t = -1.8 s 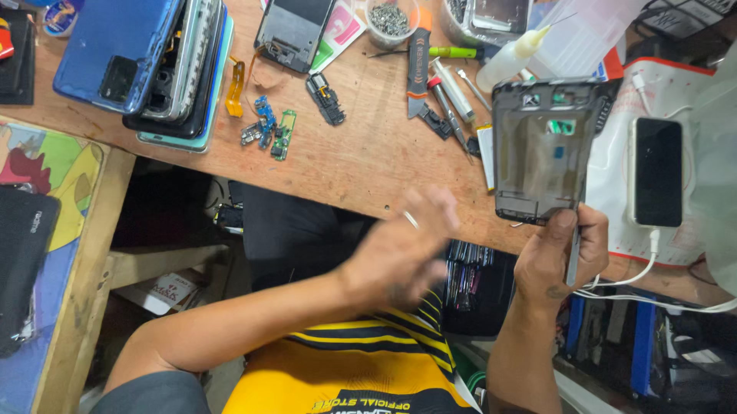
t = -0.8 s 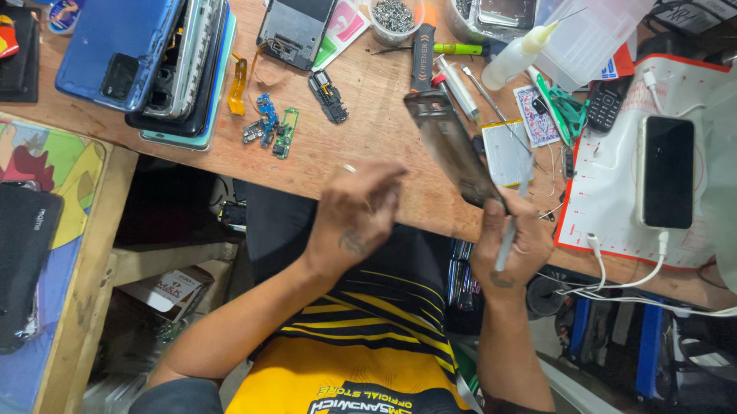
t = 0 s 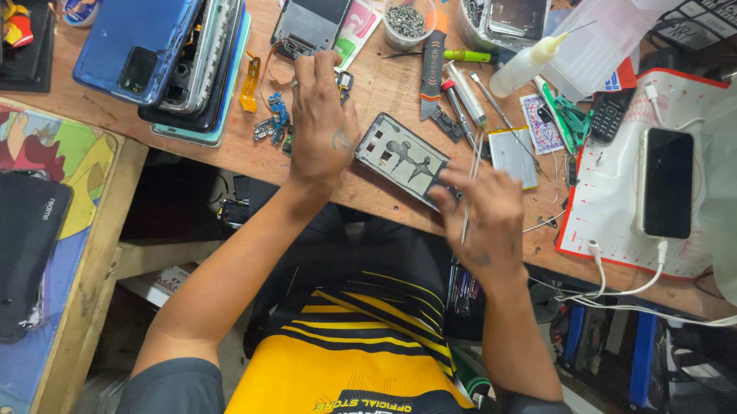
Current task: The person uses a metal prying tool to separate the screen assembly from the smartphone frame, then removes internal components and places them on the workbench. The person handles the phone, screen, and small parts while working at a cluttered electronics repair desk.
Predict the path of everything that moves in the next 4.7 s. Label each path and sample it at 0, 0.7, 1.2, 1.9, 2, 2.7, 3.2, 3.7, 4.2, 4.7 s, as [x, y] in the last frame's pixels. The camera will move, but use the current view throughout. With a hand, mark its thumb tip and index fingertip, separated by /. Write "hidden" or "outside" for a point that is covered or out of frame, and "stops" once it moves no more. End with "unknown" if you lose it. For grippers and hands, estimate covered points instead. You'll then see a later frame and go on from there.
gray smartphone midframe: [405, 161] [386, 166] stops
metal tweezers: [470, 193] [475, 131] [449, 149] [422, 201] [400, 206] [338, 252] [431, 239] [438, 219] [448, 185] [429, 138]
long black plastic phone cover piece: [344, 84] [357, 103] [375, 132] [387, 162] [371, 171] hidden hidden [393, 183] [405, 175] [385, 132]
small black speaker module: [448, 127] [437, 130] [398, 120] [298, 260] [288, 274] [235, 347] hidden hidden hidden hidden
left hand: [347, 99]/[338, 59] [349, 117]/[350, 73] [382, 140]/[377, 118] [354, 200]/[352, 183] [351, 214]/[346, 190] [241, 349]/[232, 345] [303, 312]/[307, 282] [385, 218]/[365, 195] [392, 203]/[388, 174] [373, 157]/[365, 122]
right hand: [432, 191]/[445, 174] [443, 142]/[457, 123] [403, 138]/[425, 127] [399, 175]/[402, 173] [380, 196]/[384, 188] [313, 255]/[319, 249] [403, 232]/[422, 224] [412, 202]/[416, 185] [419, 177]/[427, 166] [393, 131]/[404, 111]

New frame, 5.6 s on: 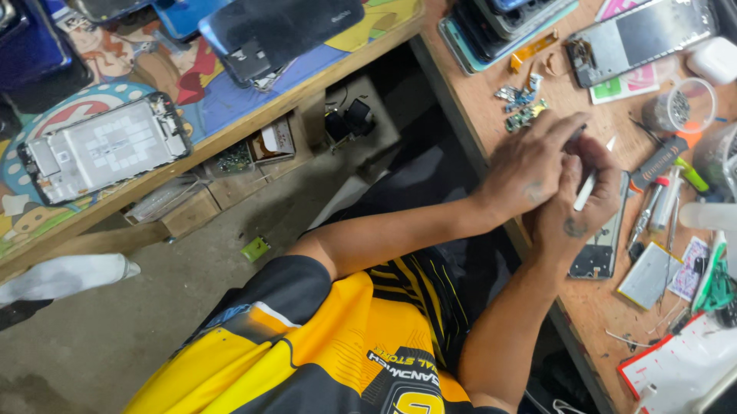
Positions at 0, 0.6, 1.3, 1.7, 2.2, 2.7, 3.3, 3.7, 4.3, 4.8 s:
metal tweezers: [592, 179] [599, 183] [609, 196] [610, 193] [603, 198] [601, 199] [600, 197] [599, 197] [597, 191] [596, 182]
green circuit board: [526, 115] [526, 115] [526, 115] [526, 115] [518, 113] [514, 107] [507, 103] [490, 133] [257, 189] hidden
blue circuit board: [526, 93] [526, 93] [526, 93] [540, 82] [510, 101] [527, 104] [517, 102] [506, 115] [508, 131] [508, 131]
left hand: [570, 156]/[587, 112] [571, 155]/[613, 118] [553, 125]/[571, 77] [554, 119]/[572, 84] [525, 119]/[539, 105] [527, 117]/[537, 94] [513, 115]/[532, 92] [501, 147]/[514, 122] [269, 190]/[265, 175] [220, 144]/[211, 131]
right hand: [572, 157]/[585, 143] [578, 165]/[603, 149] [585, 175]/[615, 158] [585, 175]/[611, 159] [583, 177]/[604, 163] [578, 178]/[597, 165] [579, 174]/[597, 164] [577, 172]/[592, 164] [573, 170]/[588, 162] [573, 163]/[587, 155]

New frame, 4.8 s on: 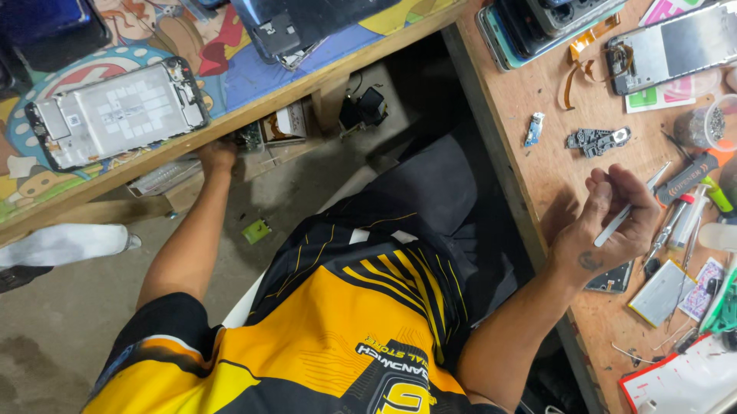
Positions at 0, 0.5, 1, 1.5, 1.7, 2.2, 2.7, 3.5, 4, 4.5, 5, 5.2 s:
metal tweezers: [628, 207] [627, 220] [644, 232] [646, 237] [632, 228] [615, 219] [615, 237] [636, 243] [630, 237] [622, 226] [645, 222] [654, 226]
long black plastic phone cover piece: [598, 140] [598, 140] [598, 140] [598, 140] [598, 140] [598, 140] [598, 140] [598, 140] [598, 140] [598, 140] [598, 140] [621, 172]
blue circuit board: [534, 129] [534, 129] [534, 129] [534, 129] [534, 129] [534, 129] [534, 129] [534, 129] [448, 192] hidden hidden hidden
orange flex cable: [594, 36] [594, 36] [633, 54] [659, 108] [577, 124] [237, 165] hidden hidden hidden hidden hidden hidden
curled copper-brown flex cable: [573, 80] [573, 80] [592, 100] [614, 125] [572, 146] hidden hidden hidden hidden hidden hidden hidden
left hand: [231, 122]/[223, 106] [452, 176]/[461, 161] [631, 114]/[667, 70] [637, 125]/[653, 126] [567, 141]/[588, 138] [238, 165]/[240, 163] [305, 126]/[297, 125] [563, 172]/[610, 117] [456, 205]/[464, 182] [231, 134]/[223, 120] [622, 200]/[653, 162] [650, 195]/[684, 152]
right hand: [606, 184]/[622, 178] [608, 196]/[623, 187] [622, 208]/[643, 196] [629, 207]/[655, 198] [617, 202]/[638, 194] [593, 190]/[607, 185] [604, 202]/[621, 197] [612, 220]/[639, 209] [609, 208]/[630, 195] [596, 206]/[615, 195] [619, 206]/[652, 194] [634, 210]/[663, 195]

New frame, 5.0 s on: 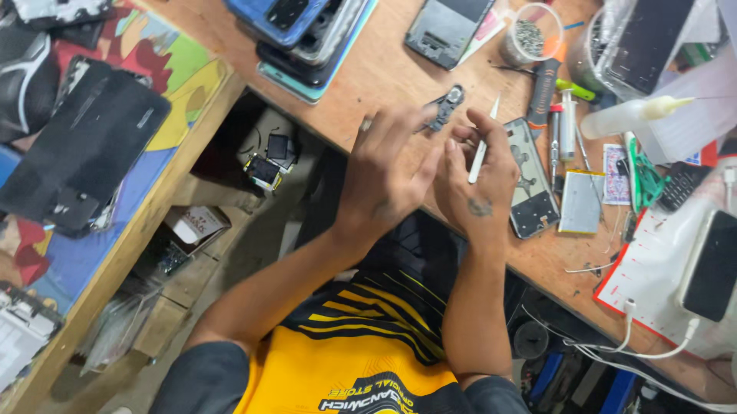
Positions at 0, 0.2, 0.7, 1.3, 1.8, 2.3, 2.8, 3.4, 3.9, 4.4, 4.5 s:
gray smartphone midframe: [529, 177] [529, 177] [519, 165] [518, 150] [506, 144] [461, 159] [467, 154] [469, 147] stops
metal tweezers: [483, 144] [490, 144] [577, 176] [556, 161] [556, 156] [534, 155] [506, 140] [515, 138] stops
long black plastic phone cover piece: [443, 109] [443, 107] [423, 100] [411, 81] [421, 62] stops
left hand: [434, 154]/[427, 113] [463, 125]/[458, 75] [437, 101]/[440, 72] [420, 82]/[416, 59] [446, 81]/[446, 52] [465, 110]/[469, 87] [492, 157]/[475, 89] [489, 168]/[487, 97] [499, 164]/[482, 110] [491, 163]/[486, 109] [489, 163]/[487, 107]
right hand: [454, 145]/[472, 115] [466, 141]/[478, 112] [526, 182]/[566, 151] [499, 170]/[549, 144] [485, 158]/[545, 143] [468, 163]/[530, 126] [511, 158]/[517, 126] [510, 154]/[515, 126] [515, 155]/[517, 129] [522, 156]/[522, 132] [523, 156]/[522, 132]

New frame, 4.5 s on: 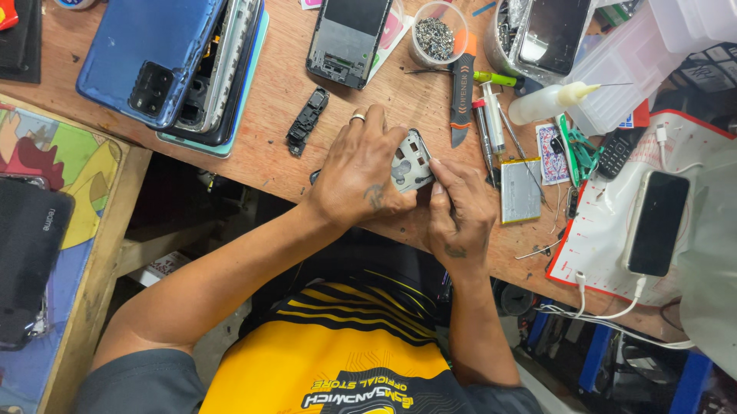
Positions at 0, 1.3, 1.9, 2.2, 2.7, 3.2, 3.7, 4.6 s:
metal tweezers: [433, 168] [441, 185] [454, 201] [458, 201] [458, 207] [449, 198] [452, 194] [450, 190]
right hand: [442, 185]/[437, 161] [446, 195]/[440, 171] [461, 212]/[454, 190] [461, 210]/[454, 185] [463, 216]/[457, 196] [453, 207]/[449, 187] [457, 200]/[452, 181] [455, 200]/[449, 180]

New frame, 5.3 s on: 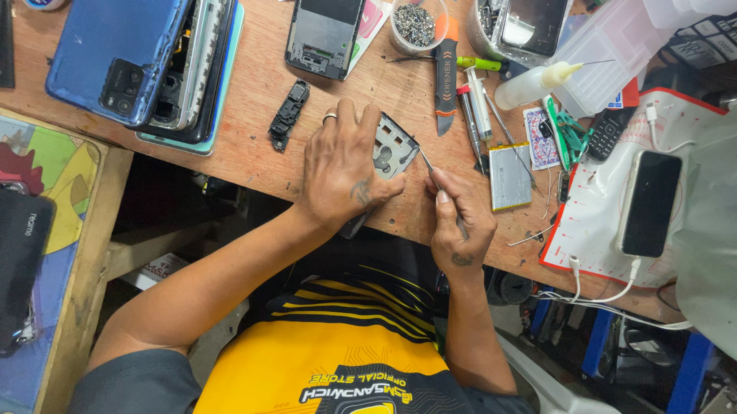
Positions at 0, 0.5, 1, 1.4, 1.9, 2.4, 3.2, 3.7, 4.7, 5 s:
gray smartphone midframe: [385, 160] [384, 161] [385, 160] [385, 159] [387, 159] [398, 172] [377, 205] [390, 230] [444, 150] [399, 172]
metal tweezers: [440, 187] [436, 173] [433, 164] [422, 140] [444, 137] [451, 165] [442, 174] [458, 187] [495, 205] [476, 211]
left hand: [403, 177]/[374, 125] [400, 178]/[374, 127] [401, 184]/[375, 129] [394, 184]/[373, 130] [395, 187]/[379, 127] [412, 205]/[389, 134] [411, 137]/[419, 124] [429, 145]/[427, 143] [440, 209]/[428, 161] [384, 182]/[387, 177]
right hand: [446, 192]/[438, 173] [438, 181]/[433, 158] [432, 173]/[425, 149] [429, 151]/[420, 132] [438, 139]/[429, 127] [420, 173]/[435, 151] [418, 174]/[422, 159] [435, 194]/[436, 180] [470, 184]/[486, 168] [443, 196]/[460, 185]

